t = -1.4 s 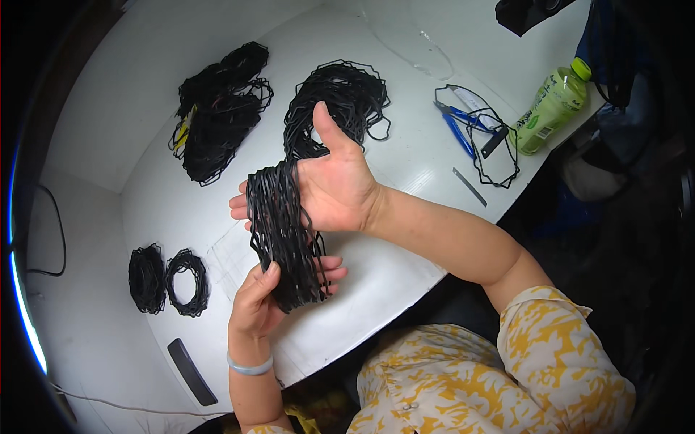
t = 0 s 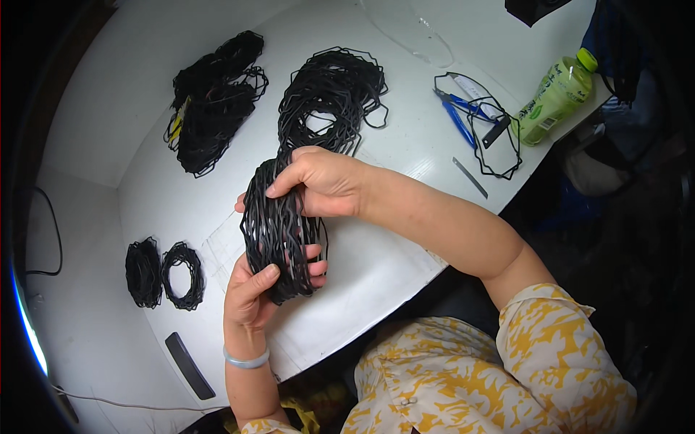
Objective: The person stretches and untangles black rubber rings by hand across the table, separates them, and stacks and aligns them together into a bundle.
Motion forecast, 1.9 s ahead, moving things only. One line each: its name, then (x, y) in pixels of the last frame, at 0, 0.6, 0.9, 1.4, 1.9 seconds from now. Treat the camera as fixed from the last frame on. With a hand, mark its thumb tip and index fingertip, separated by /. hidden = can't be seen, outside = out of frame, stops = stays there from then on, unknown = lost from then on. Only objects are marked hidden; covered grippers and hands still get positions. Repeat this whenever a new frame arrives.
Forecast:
bundle of black rubber rings: (279, 230) (276, 229) (277, 228) (269, 271) (247, 273)
left hand: (270, 268)/(293, 231) (262, 273)/(291, 227) (258, 267)/(295, 227) (179, 254)/(250, 210) (131, 275)/(212, 205)
right hand: (269, 189)/(253, 192) (292, 186)/(255, 194) (290, 146)/(274, 168) (317, 181)/(231, 269) (260, 228)/(243, 302)

